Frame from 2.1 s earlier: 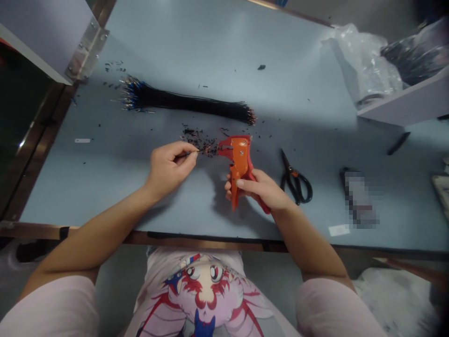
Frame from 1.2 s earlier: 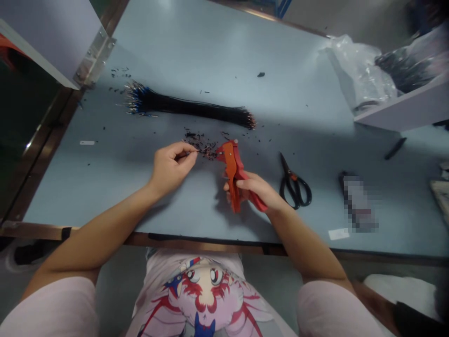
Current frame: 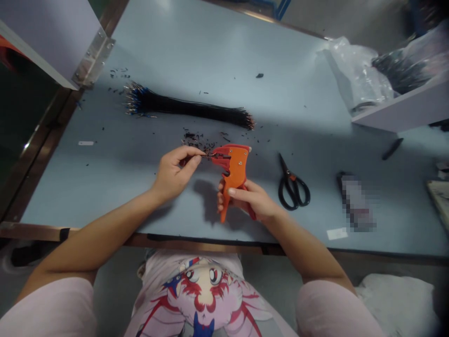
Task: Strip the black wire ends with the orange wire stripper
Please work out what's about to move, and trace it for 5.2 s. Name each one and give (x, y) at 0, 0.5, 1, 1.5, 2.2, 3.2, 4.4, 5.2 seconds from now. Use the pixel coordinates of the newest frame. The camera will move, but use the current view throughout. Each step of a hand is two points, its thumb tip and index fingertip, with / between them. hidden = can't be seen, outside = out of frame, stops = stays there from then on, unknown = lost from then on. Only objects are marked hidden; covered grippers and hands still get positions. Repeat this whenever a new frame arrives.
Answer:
orange wire stripper: (235, 173) (234, 179) (232, 179) (231, 179) (224, 177) (227, 178) (227, 175) (243, 162)
short black wire: (198, 155) (213, 174) (213, 176) (211, 177) (206, 176) (209, 174) (207, 176) (205, 169)
left hand: (199, 157)/(204, 156) (215, 176)/(217, 176) (218, 179)/(223, 176) (216, 179)/(223, 178) (215, 176)/(220, 178) (215, 175)/(216, 174) (217, 177)/(216, 175) (212, 171)/(211, 172)
right hand: (228, 191)/(221, 189) (233, 192)/(222, 191) (230, 193)/(222, 195) (227, 190)/(225, 196) (220, 178)/(221, 192) (237, 186)/(222, 190) (229, 182)/(227, 194) (239, 166)/(235, 177)

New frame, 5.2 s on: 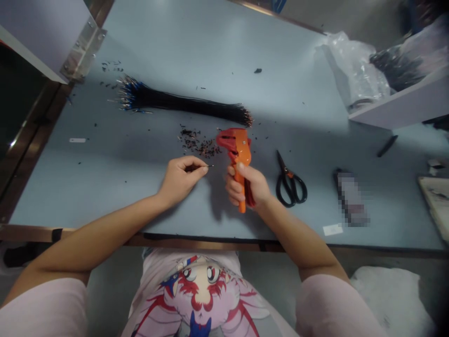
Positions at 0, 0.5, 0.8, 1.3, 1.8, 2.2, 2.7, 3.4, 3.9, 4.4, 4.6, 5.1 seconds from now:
orange wire stripper: (241, 159) (241, 162) (245, 159) (262, 150) (263, 135) (263, 125) (278, 126) (289, 136) (231, 124) (218, 127) (230, 123) (234, 121)
short black wire: (202, 167) (186, 146) (105, 158) (175, 141) (144, 123) (135, 122) (135, 117) (132, 115) (132, 116) (142, 122) (137, 118) (142, 122)
left hand: (209, 169)/(208, 170) (189, 147)/(190, 148) (118, 168)/(118, 168) (178, 147)/(177, 148) (148, 122)/(151, 120) (142, 122)/(145, 121) (140, 121)/(141, 117) (136, 118)/(138, 113) (137, 118)/(139, 115) (147, 124)/(148, 121) (143, 121)/(144, 119) (147, 123)/(149, 120)
right hand: (236, 164)/(232, 175) (231, 170)/(230, 167) (233, 172)/(232, 167) (257, 159)/(252, 155) unknown

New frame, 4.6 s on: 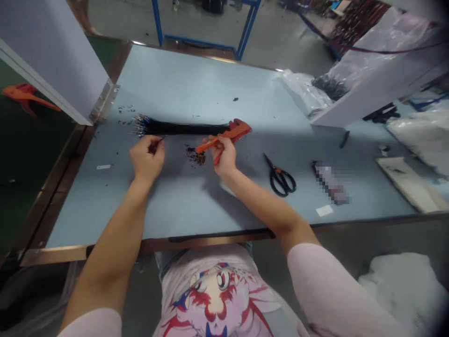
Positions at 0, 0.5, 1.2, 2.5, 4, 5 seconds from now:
orange wire stripper: (225, 138) (228, 136) (233, 146) (228, 168) (229, 172) (228, 174)
short black wire: (158, 142) (161, 145) (168, 151) (188, 159) (202, 166) (200, 171)
left hand: (162, 144)/(163, 143) (164, 145)/(165, 143) (173, 150)/(175, 150) (194, 157)/(195, 156) (205, 166)/(206, 166) (204, 167)/(205, 170)
right hand: (220, 139)/(222, 138) (222, 141)/(220, 138) (228, 151)/(230, 148) (226, 181)/(220, 178) (227, 187)/(222, 188) (225, 189)/(227, 192)

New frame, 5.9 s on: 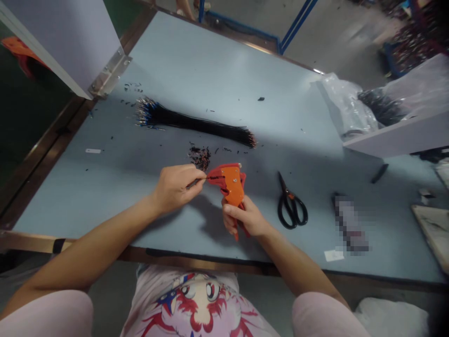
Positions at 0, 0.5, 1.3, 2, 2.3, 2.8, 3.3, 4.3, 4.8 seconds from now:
orange wire stripper: (234, 191) (238, 184) (231, 193) (231, 194) (231, 190) (233, 184) (247, 176) (319, 180) (293, 190)
short black wire: (198, 182) (191, 170) (201, 176) (201, 178) (199, 176) (187, 163) (195, 168) stops
left hand: (203, 179)/(204, 182) (197, 169)/(198, 170) (204, 176)/(205, 179) (202, 178)/(203, 181) (202, 177)/(202, 180) (191, 164)/(192, 165) (199, 169)/(201, 169) stops
right hand: (221, 209)/(228, 219) (235, 199)/(229, 197) (225, 209)/(221, 211) (223, 211)/(226, 218) (223, 205)/(231, 218) (231, 197)/(225, 197) (240, 191)/(232, 182) (304, 198)/(314, 186) (291, 199)/(298, 197)

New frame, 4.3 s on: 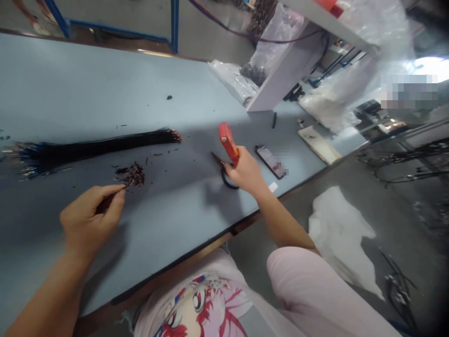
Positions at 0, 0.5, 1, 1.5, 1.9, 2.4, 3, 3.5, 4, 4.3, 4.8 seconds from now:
orange wire stripper: (229, 147) (226, 162) (207, 124) (164, 190) (161, 193) (162, 194) (162, 194) (162, 195) (163, 191) (161, 191) (165, 181)
short black wire: (118, 193) (118, 193) (115, 190) (107, 189) (122, 191) (124, 193) (125, 194) (125, 196) (127, 193) (127, 193) (109, 193)
black scissors: (226, 171) (223, 167) (209, 138) (205, 137) stops
left hand: (123, 194)/(127, 188) (124, 194)/(126, 188) (119, 190)/(122, 185) (112, 188)/(119, 185) (126, 191)/(131, 189) (129, 192)/(132, 193) (128, 195)/(130, 195) (126, 196)/(131, 197) (128, 193)/(133, 194) (129, 193)/(134, 193) (112, 192)/(117, 192)
right hand: (227, 165)/(230, 153) (227, 170)/(232, 166) (209, 138)/(214, 131) (163, 207)/(159, 204) (165, 211)/(160, 211) (163, 211)/(161, 213) (163, 212)/(162, 213) (160, 212)/(165, 214) (159, 204)/(174, 211) (158, 201)/(163, 209) (165, 195)/(163, 196)

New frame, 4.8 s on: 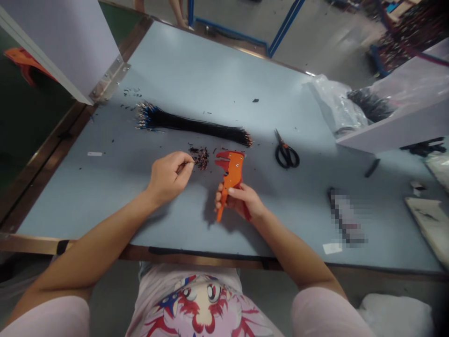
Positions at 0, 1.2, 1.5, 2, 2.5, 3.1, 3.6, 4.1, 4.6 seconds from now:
orange wire stripper: (232, 177) (223, 155) (228, 187) (225, 190) (230, 192) (228, 193) (229, 192) (228, 190) (226, 189)
short black wire: (187, 164) (180, 156) (189, 162) (195, 164) (206, 181) (210, 186) (209, 186) stops
left hand: (190, 164)/(192, 166) (184, 157)/(187, 156) (196, 162)/(197, 162) (200, 164)/(202, 165) (212, 182)/(210, 183) (221, 189)/(220, 188) stops
right hand: (229, 190)/(222, 188) (215, 177)/(217, 169) (225, 203)/(218, 196) (225, 206)/(215, 200) (232, 209)/(219, 203) (232, 202)/(221, 206) (232, 199)/(224, 205) (229, 197)/(225, 206) (226, 193)/(227, 206)

